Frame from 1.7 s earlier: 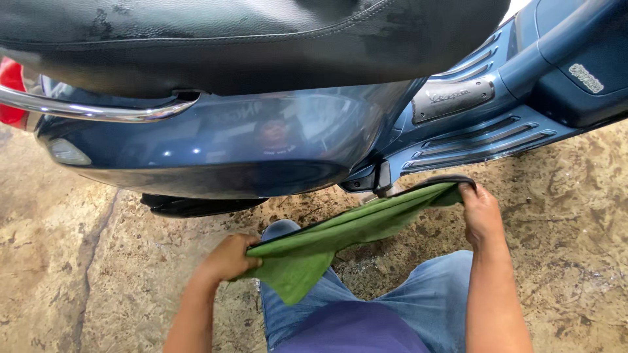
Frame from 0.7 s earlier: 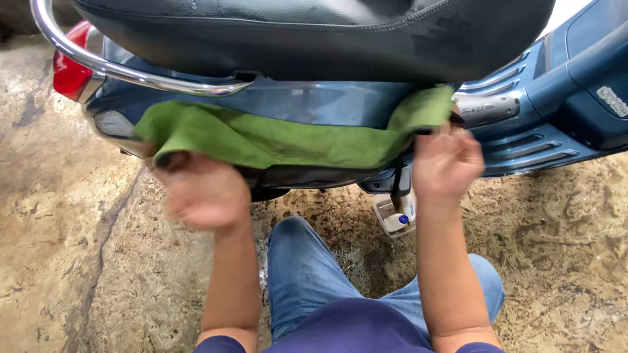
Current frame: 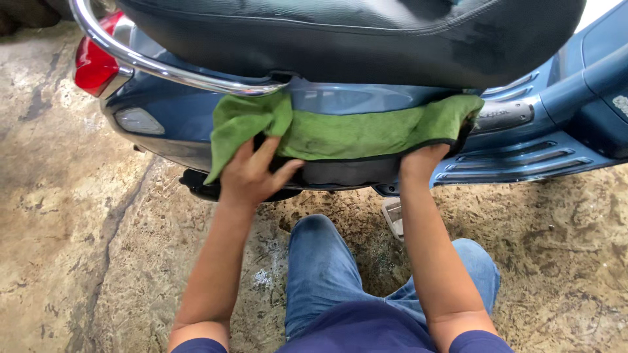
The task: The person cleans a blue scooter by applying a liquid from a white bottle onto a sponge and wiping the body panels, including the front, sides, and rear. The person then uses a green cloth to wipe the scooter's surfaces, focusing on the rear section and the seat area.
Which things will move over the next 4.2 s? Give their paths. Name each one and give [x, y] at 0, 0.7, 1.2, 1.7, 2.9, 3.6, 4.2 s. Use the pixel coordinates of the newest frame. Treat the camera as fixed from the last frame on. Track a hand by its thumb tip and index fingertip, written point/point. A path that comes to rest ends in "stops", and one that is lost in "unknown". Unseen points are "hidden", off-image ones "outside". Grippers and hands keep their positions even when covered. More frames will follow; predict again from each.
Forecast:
green and dark grey cloth: [339, 137] [219, 180] [241, 149] [252, 153] [253, 162] [254, 191] [282, 197]
left hand: [298, 158]/[276, 125] [147, 172]/[95, 145] [140, 121]/[156, 98] [144, 112]/[161, 90] [153, 125]/[179, 109] [104, 141]/[116, 112] [218, 182]/[185, 164]
right hand: [430, 122]/[440, 108] [258, 188]/[256, 157] [277, 176]/[278, 156] [287, 171]/[303, 138] [280, 189]/[282, 163] [306, 173]/[321, 149] [284, 188]/[291, 167]

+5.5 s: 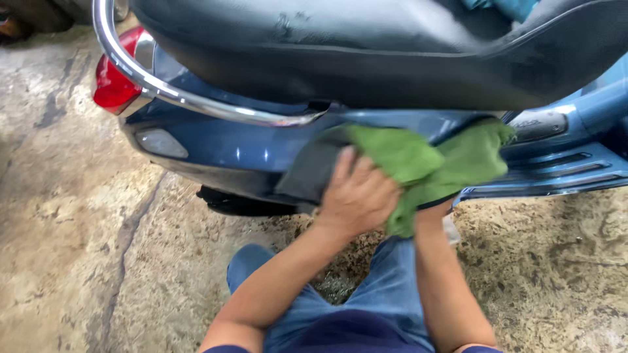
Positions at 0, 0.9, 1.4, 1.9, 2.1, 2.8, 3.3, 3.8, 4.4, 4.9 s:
green and dark grey cloth: [407, 165] [343, 163] [422, 175] [400, 178] [343, 196] [357, 204] [349, 185] [346, 183] [370, 192] [373, 201]
left hand: [388, 191]/[376, 179] [270, 138]/[232, 113] [435, 204]/[437, 167] [393, 182]/[384, 151] [323, 185]/[299, 152] [320, 213]/[312, 194] [326, 200]/[316, 175] [330, 176]/[321, 145] [348, 185]/[345, 167] [325, 189]/[307, 159]
right hand: [391, 171]/[417, 147] [437, 152]/[457, 134] [490, 128]/[496, 116] [443, 152]/[451, 136] [385, 171]/[401, 148] [371, 158]/[394, 135] [363, 161]/[377, 146] [401, 178]/[428, 153] [436, 160]/[466, 142] [395, 167]/[423, 144]

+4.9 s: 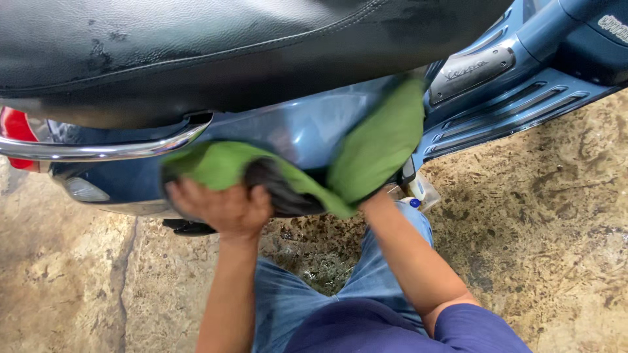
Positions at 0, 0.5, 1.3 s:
green and dark grey cloth: [314, 184] [306, 141] [285, 140]
left hand: [261, 184]/[232, 158] [282, 154]/[276, 132] [240, 109]/[218, 104]
right hand: [332, 145]/[353, 114] [301, 140]/[314, 106] [315, 118]/[336, 86]

